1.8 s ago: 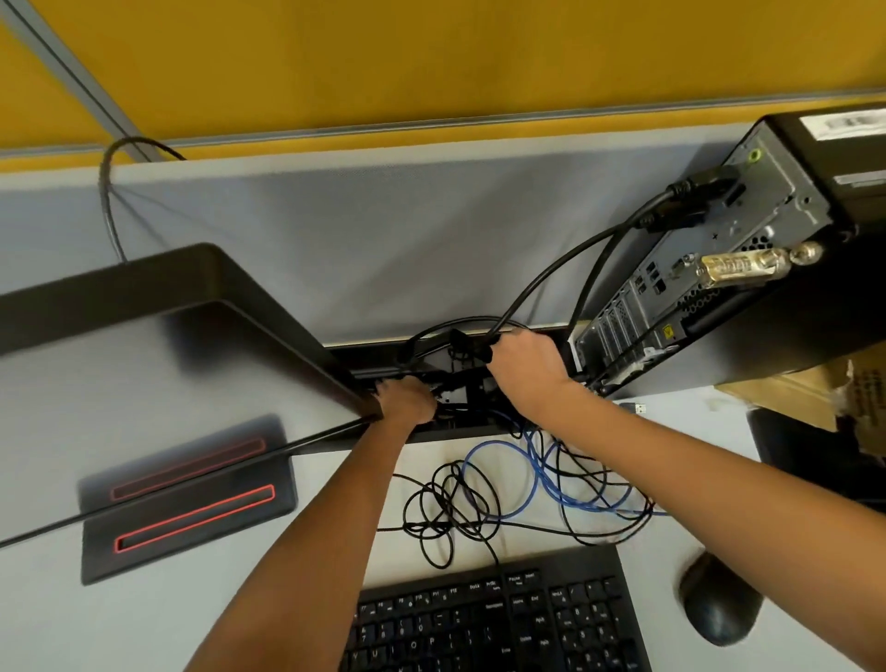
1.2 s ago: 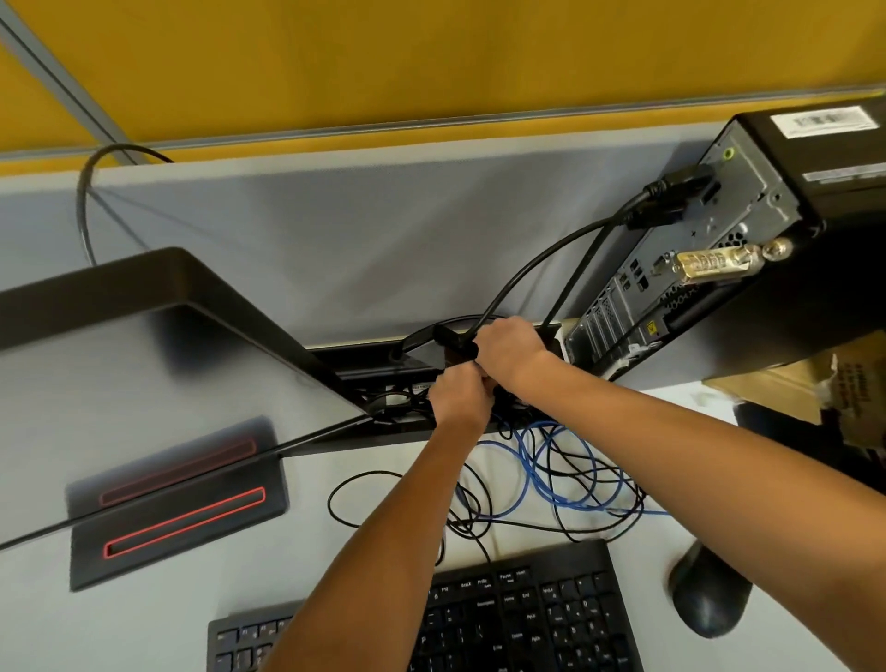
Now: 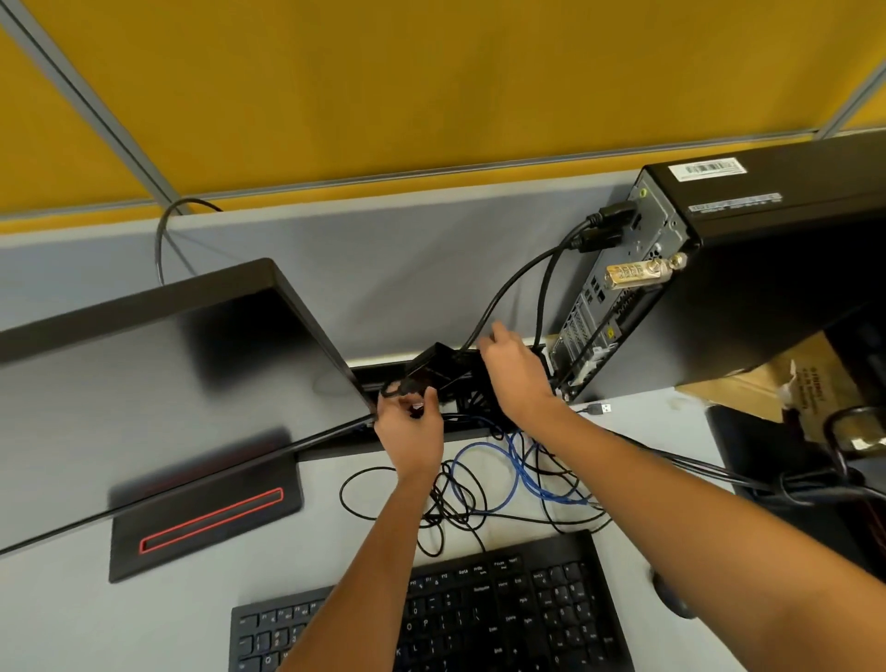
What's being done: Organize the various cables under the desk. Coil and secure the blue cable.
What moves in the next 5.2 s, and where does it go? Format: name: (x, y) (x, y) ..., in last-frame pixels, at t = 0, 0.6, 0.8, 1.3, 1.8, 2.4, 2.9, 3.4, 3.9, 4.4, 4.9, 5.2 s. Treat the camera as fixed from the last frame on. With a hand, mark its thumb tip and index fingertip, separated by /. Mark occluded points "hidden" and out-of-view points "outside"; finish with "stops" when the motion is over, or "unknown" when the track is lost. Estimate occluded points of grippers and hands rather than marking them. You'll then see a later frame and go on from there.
blue ethernet cable: (523, 471) (523, 471) (523, 471) (523, 471) (523, 471) (523, 471) (523, 471) (523, 471) (524, 469) (570, 453) (578, 420) (561, 461)
black video adapter with cable: (438, 367) (441, 361) (447, 352) (439, 359) (438, 363) (445, 357) (440, 360) (446, 370) (468, 428) stops
thick black display cable: (541, 302) (541, 302) (541, 302) (527, 309) (528, 313) (523, 315) (518, 317) (521, 324) (545, 341) stops
left hand: (429, 391)/(417, 392) (406, 419)/(398, 413) (410, 411)/(407, 409) (408, 414)/(411, 416) (413, 409)/(404, 401) (388, 414)/(395, 413) (396, 411)/(402, 414) (419, 414)/(403, 408) (459, 473)/(414, 415) (536, 418)/(537, 429) (541, 341)/(550, 350) (570, 410)/(576, 391)
right hand: (509, 366)/(488, 341) (466, 372)/(463, 361) (459, 385)/(443, 375) (533, 379)/(519, 349) (516, 382)/(511, 362) (508, 386)/(503, 377) (485, 383)/(489, 369) (498, 390)/(508, 380) (545, 507)/(559, 513) (601, 423)/(613, 436) (672, 402)/(662, 408) (578, 406)/(587, 418)

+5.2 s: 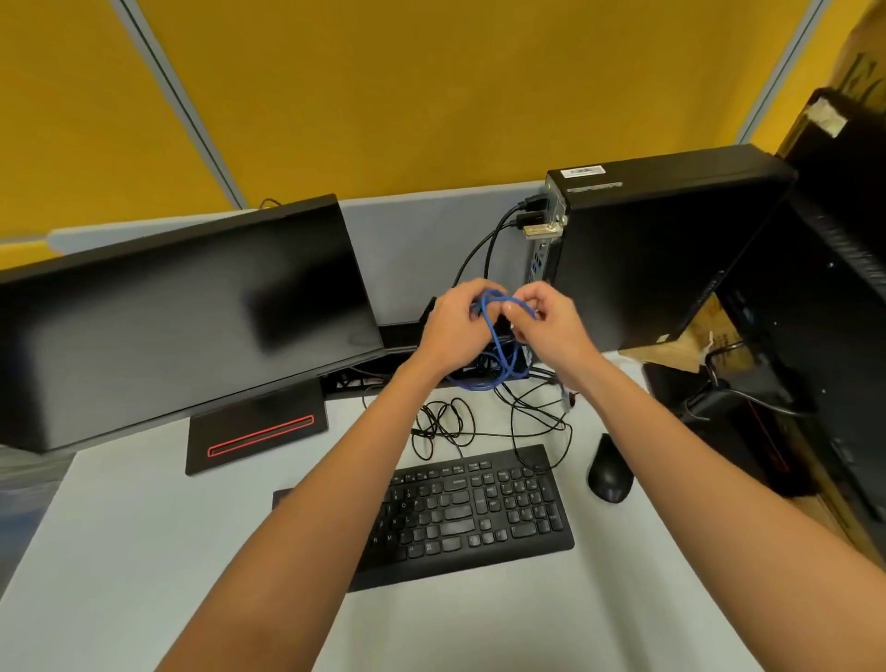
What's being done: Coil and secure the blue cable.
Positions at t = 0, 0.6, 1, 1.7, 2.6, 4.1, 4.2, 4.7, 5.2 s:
blue ethernet cable: (496, 339) (475, 340) (448, 331) (478, 320) (484, 318) (489, 350) (491, 342) (457, 357) (469, 340)
left hand: (499, 305)/(504, 297) (460, 305)/(449, 319) (421, 285)/(400, 299) (443, 254)/(464, 273) (502, 303)/(470, 284) (518, 185)/(510, 145) (525, 217)/(483, 155) (437, 385)/(409, 316) (477, 296)/(482, 309)
right hand: (506, 306)/(511, 312) (508, 328)/(496, 297) (521, 343)/(513, 352) (525, 339)/(515, 329) (502, 250)/(487, 254) (502, 216)/(494, 244) (544, 179)/(530, 207) (613, 249)/(606, 277) (563, 343)/(554, 304)

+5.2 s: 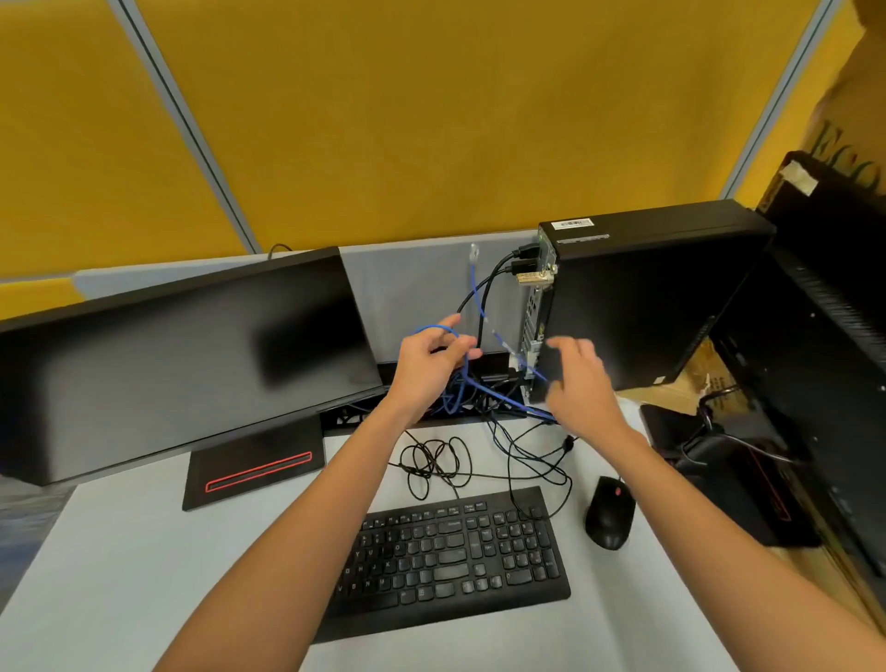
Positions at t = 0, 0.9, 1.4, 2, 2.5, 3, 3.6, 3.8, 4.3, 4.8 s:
blue ethernet cable: (464, 381) (463, 393) (468, 374) (464, 392) (462, 394) (468, 388) (468, 415) (467, 395) (458, 395) (463, 376)
left hand: (471, 340)/(476, 352) (446, 361)/(442, 389) (454, 346)/(469, 357) (460, 340)/(460, 331) (451, 367)/(475, 410) (481, 359)/(499, 377) (471, 398)/(473, 445) (460, 367)/(494, 386) (470, 378)/(487, 397) (471, 352)/(457, 391)
right hand: (555, 385)/(546, 348) (573, 338)/(566, 361) (485, 342)/(479, 359) (493, 426)/(481, 406) (534, 327)/(538, 349) (480, 419)/(476, 416) (508, 375)/(507, 387) (494, 394)/(497, 416) (476, 397)/(481, 414) (464, 337)/(455, 343)

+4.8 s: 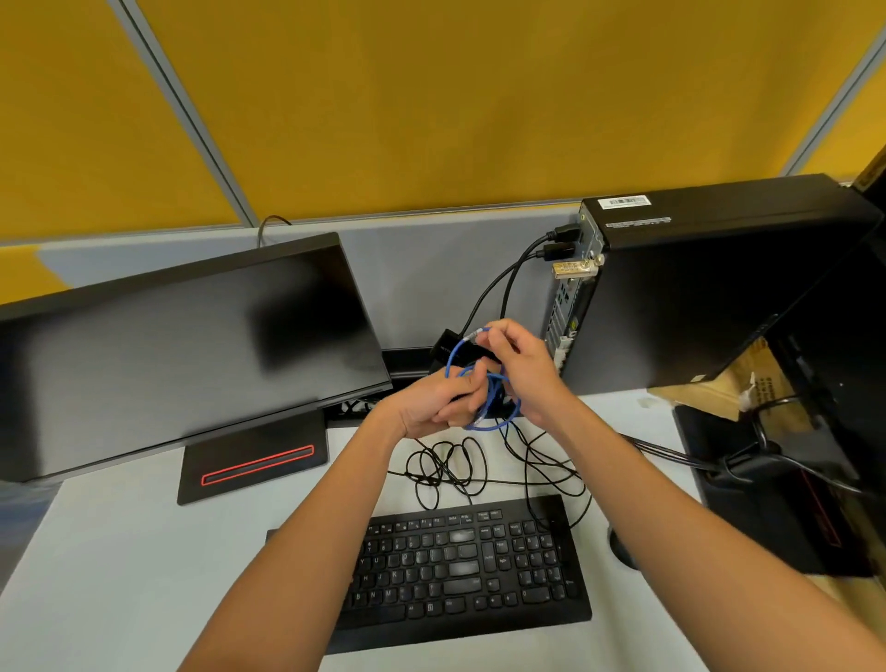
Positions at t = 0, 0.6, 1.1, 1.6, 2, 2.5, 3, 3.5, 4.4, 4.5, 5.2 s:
blue ethernet cable: (485, 385) (495, 380) (498, 388) (478, 385) (476, 388) (481, 391) (475, 381) (478, 390) (483, 402) (481, 406) (483, 415)
left hand: (497, 361)/(478, 406) (490, 357)/(494, 402) (502, 351)/(485, 392) (476, 354)/(477, 387) (480, 352)/(480, 395) (489, 352)/(495, 396) (479, 394)/(493, 392) (484, 410)/(490, 408) (471, 394)/(472, 399) (473, 399)/(470, 398) (448, 421)/(467, 414)
right hand: (486, 335)/(475, 344) (503, 327)/(491, 332) (518, 359)/(509, 346) (505, 351)/(512, 331) (488, 395)/(482, 390) (493, 388)/(493, 379) (489, 385)/(484, 372) (492, 390)/(478, 373) (467, 357)/(469, 347) (498, 329)/(502, 327) (530, 373)/(565, 351)

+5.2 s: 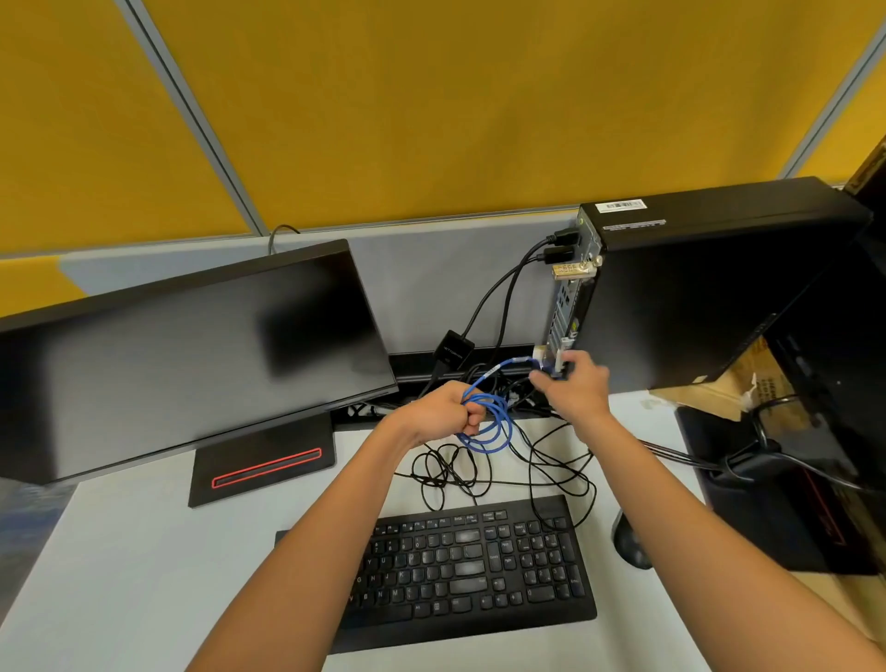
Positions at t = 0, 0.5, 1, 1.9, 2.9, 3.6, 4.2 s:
blue ethernet cable: (487, 416) (479, 397) (491, 388) (456, 409) (484, 393) (459, 416) (440, 414)
left hand: (453, 421)/(471, 414) (458, 392)/(468, 395) (500, 389)/(498, 382) (420, 407)/(432, 389) (437, 410)/(469, 373) (434, 416)/(437, 387) (412, 426)/(417, 407)
right hand: (533, 375)/(567, 353) (490, 366)/(487, 379) (500, 386)/(506, 356) (684, 338)/(677, 331) (502, 386)/(495, 378) (527, 348)/(535, 338) (534, 319)/(520, 309)

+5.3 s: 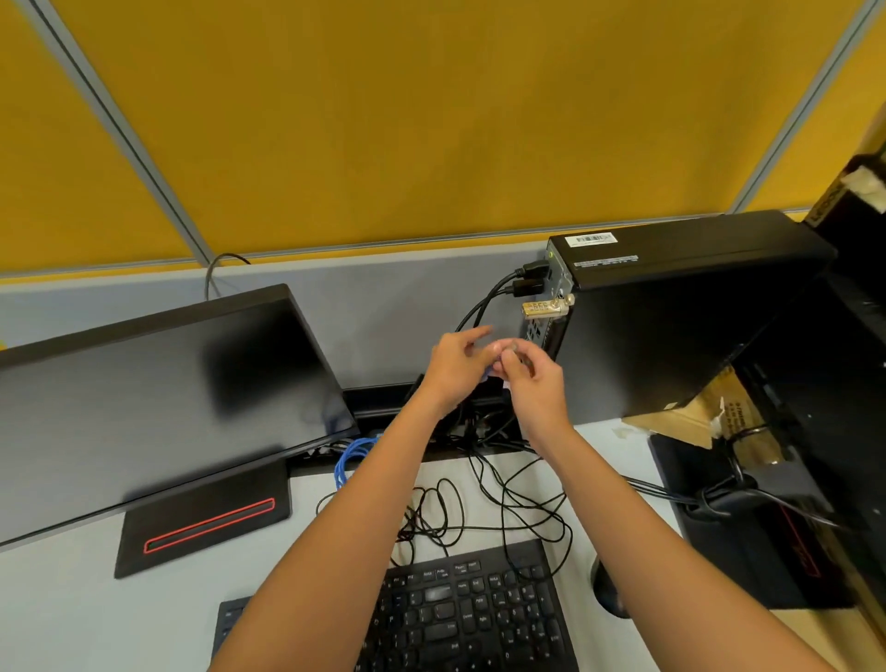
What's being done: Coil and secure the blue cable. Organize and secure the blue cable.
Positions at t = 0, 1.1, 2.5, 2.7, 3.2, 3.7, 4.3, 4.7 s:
blue ethernet cable: (357, 456) (378, 449) (384, 439) (384, 457) (389, 463) (375, 421) (380, 415) (392, 432)
left hand: (497, 347)/(496, 329) (519, 333)/(525, 331) (416, 460)/(426, 449) (338, 477)/(342, 475) (362, 481)/(387, 475) (368, 447)/(372, 462) (393, 428)/(394, 421) (364, 456)/(374, 441)
right hand: (507, 354)/(495, 347) (525, 208)/(532, 229) (459, 303)/(456, 322) (422, 459)/(421, 468) (403, 468)/(371, 439) (362, 437)/(369, 410) (396, 451)/(380, 398) (422, 435)/(405, 415)

